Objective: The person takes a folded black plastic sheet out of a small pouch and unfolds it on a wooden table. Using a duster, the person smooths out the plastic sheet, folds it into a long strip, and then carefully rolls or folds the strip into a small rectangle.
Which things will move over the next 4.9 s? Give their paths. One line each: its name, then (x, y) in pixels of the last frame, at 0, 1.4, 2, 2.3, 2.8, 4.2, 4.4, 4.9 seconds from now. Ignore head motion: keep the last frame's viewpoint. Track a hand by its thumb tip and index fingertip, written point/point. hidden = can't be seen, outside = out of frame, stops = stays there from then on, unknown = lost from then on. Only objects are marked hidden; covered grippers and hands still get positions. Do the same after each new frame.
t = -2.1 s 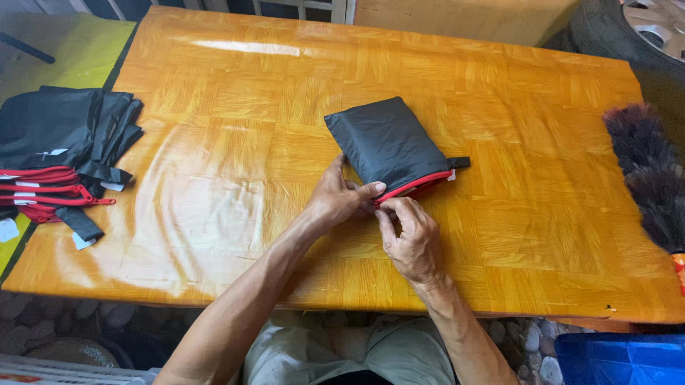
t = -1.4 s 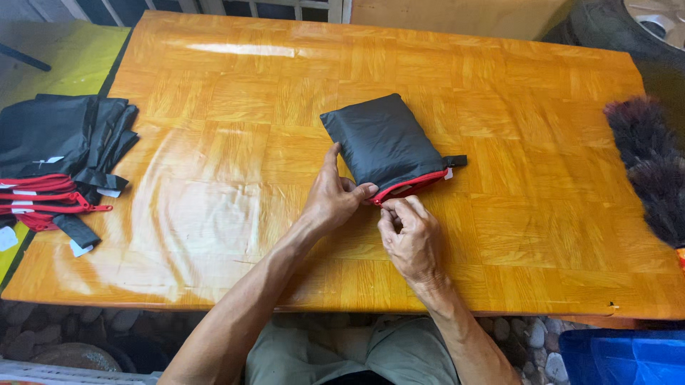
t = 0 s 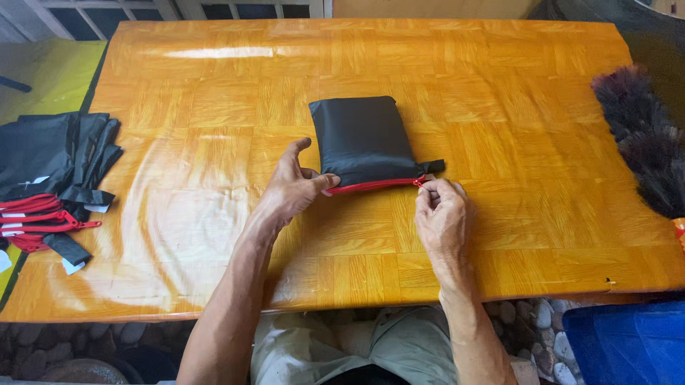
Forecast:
black pouch with red zipper: (364, 144) (356, 162) (370, 121) (372, 147) (363, 140) (361, 133) (364, 136) (358, 143)
left hand: (335, 182)/(310, 144) (355, 168)/(328, 120) (344, 99)/(346, 92) (369, 130)/(341, 79) (357, 108)/(345, 110) (367, 119)/(330, 110) (370, 118)/(303, 56) (354, 121)/(332, 88)
right hand: (425, 192)/(422, 193) (349, 124)/(368, 122) (388, 70)/(385, 90) (377, 136)/(372, 125) (414, 79)/(402, 102) (375, 90)/(386, 125) (367, 107)/(385, 126) (361, 105)/(399, 77)

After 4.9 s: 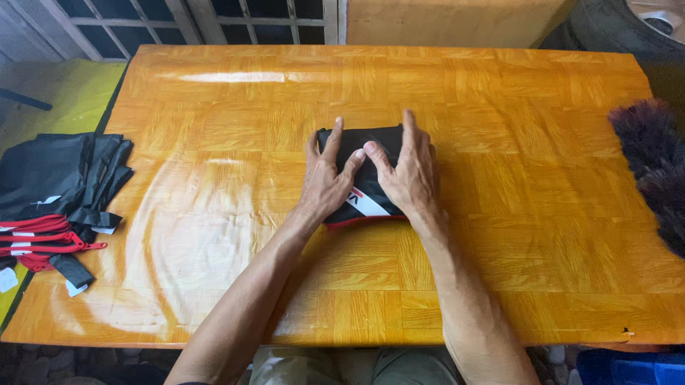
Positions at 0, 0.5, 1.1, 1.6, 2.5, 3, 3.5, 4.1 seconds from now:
black pouch with red zipper: (364, 176) (363, 178) (335, 188) (82, 358) outside outside outside hidden
left hand: (362, 153)/(341, 118) (361, 164)/(358, 138) (323, 167)/(285, 149) (84, 338)/(6, 304) outside outside outside (332, 329)/(329, 297)
right hand: (369, 139)/(408, 110) (361, 153)/(373, 131) (339, 164)/(350, 148) (142, 304)/(138, 247) outside outside outside (337, 290)/(347, 260)

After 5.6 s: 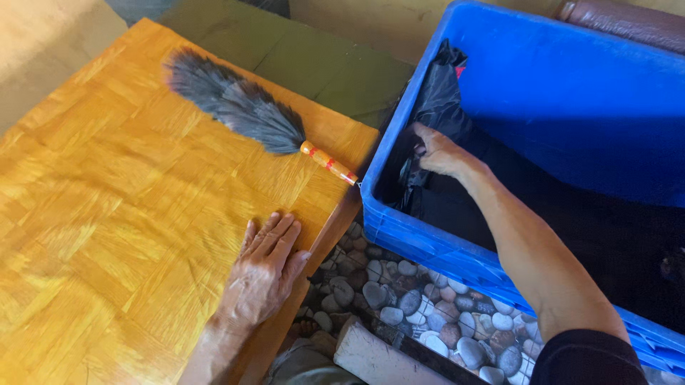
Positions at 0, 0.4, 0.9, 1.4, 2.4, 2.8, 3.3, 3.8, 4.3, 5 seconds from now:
black plastic raincoat sheet with silver stripe: (428, 182) (430, 183) (442, 169) (451, 155) (270, 163) (166, 224) (120, 333) outside outside outside
feather duster with orange handle: (260, 118) (260, 118) (260, 118) (260, 118) (260, 118) (260, 118) (260, 118) (260, 118) (260, 118) outside
left hand: (306, 255)/(298, 226) (306, 257)/(299, 227) (304, 257)/(297, 228) (341, 221)/(316, 187) (232, 175)/(198, 159) (68, 220)/(20, 237) (113, 241)/(13, 236) (125, 310)/(131, 266) (71, 376)/(3, 354) outside
right hand: (418, 166)/(403, 143) (408, 168)/(408, 148) (437, 162)/(431, 149) (435, 128)/(442, 102) (365, 170)/(373, 106) (368, 168)/(373, 137) (255, 255)/(234, 224) outside (274, 184)/(281, 155) outside

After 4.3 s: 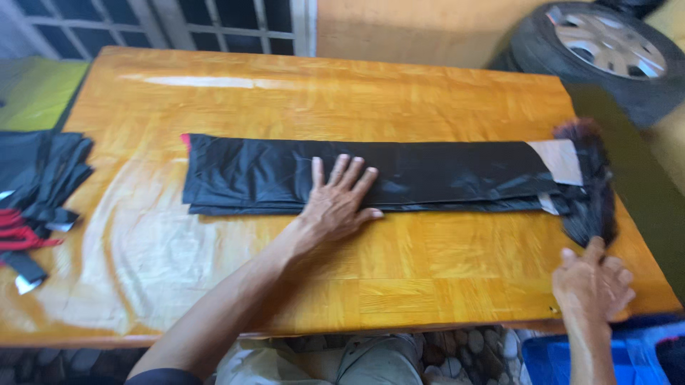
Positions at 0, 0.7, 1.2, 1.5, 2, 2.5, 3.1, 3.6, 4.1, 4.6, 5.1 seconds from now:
black plastic raincoat sheet with silver stripe: (380, 175) (348, 177) (348, 177) (348, 177) (364, 186) (336, 249) (333, 263) (329, 263) (330, 218) stops
feather duster with orange handle: (589, 203) (241, 171) (557, 211) (586, 210) (584, 219) (584, 219) (584, 219) (584, 219) (584, 219) (604, 220) (302, 211)
left hand: (381, 214)/(374, 170) (267, 231)/(224, 170) (293, 213)/(258, 160) (293, 219)/(280, 170) (255, 202)/(279, 176) (212, 288)/(239, 253) (213, 290)/(233, 265) (190, 236)/(208, 226) (268, 226)/(261, 187) (266, 226)/(257, 194) (271, 198)/(248, 156)
right hand: (569, 253)/(598, 244) (300, 250)/(284, 199) (564, 266)/(564, 244) (586, 260)/(600, 256) (393, 207)/(380, 182) (451, 290)/(419, 250) (441, 296)/(420, 263) (461, 236)/(441, 224) (571, 257)/(627, 249) (593, 264)/(626, 251) (348, 297)/(339, 259)

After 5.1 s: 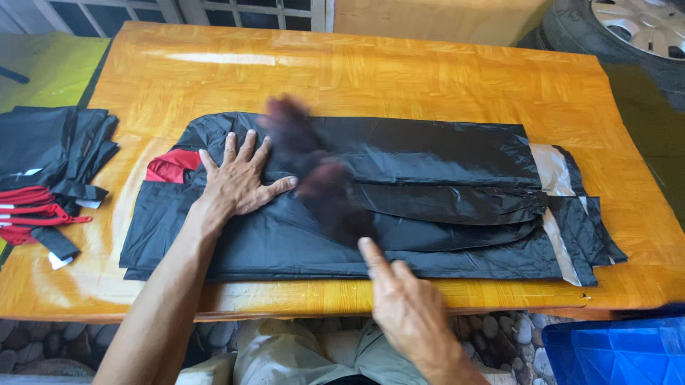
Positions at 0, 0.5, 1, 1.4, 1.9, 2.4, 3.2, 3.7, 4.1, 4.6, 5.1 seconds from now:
black plastic raincoat sheet with silver stripe: (369, 201) (369, 201) (369, 201) (369, 201) (356, 196) (368, 199) (355, 200) (361, 198) (361, 198) (366, 199) (377, 204)
feather duster with orange handle: (330, 192) (482, 186) (332, 176) (608, 211) (644, 177) (535, 218) (615, 244) (374, 229) (662, 259) stops
left hand: (296, 179)/(270, 137) (290, 169)/(249, 119) (297, 185)/(272, 135) (296, 186)/(276, 142) (332, 235)/(333, 206) (330, 220)/(337, 206) (321, 163)/(315, 156) (216, 138)/(254, 125) (337, 173)/(331, 154) (355, 260)/(359, 262) (342, 168)/(362, 162)
right hand: (376, 279)/(366, 241) (475, 266)/(481, 234) (382, 260)/(366, 226) (591, 271)/(591, 253) (597, 270)/(622, 241) (542, 310)/(551, 274) (600, 315)/(619, 294) (429, 327)/(420, 285) (631, 324)/(646, 304) (619, 325)/(638, 305) (618, 326)/(637, 305)

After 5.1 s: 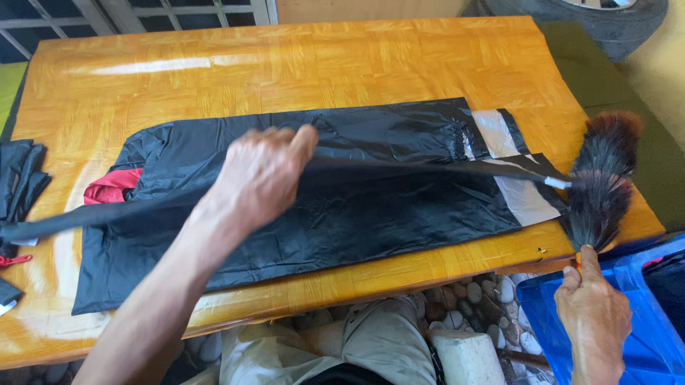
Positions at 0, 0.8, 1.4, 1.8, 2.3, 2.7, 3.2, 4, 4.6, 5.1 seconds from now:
feather duster with orange handle: (597, 201) (395, 157) (430, 167) (291, 180) (437, 163) (563, 166) (567, 169) (567, 169) (567, 169) hidden
left hand: (279, 161)/(298, 153) (298, 213)/(271, 153) (282, 197)/(253, 144) (68, 191)/(90, 173) (186, 204)/(153, 171) (190, 209)/(154, 172) (264, 239)/(248, 193) (258, 133)/(248, 119) (244, 137)/(240, 125) (248, 132)/(246, 125)
right hand: (571, 271)/(586, 248) (420, 262)/(419, 226) (436, 258)/(441, 224) (323, 271)/(314, 233) (461, 245)/(457, 217) (553, 229)/(560, 211) (489, 223)/(509, 195) (331, 134)/(337, 113) (362, 126)/(383, 111) (342, 142)/(354, 111)

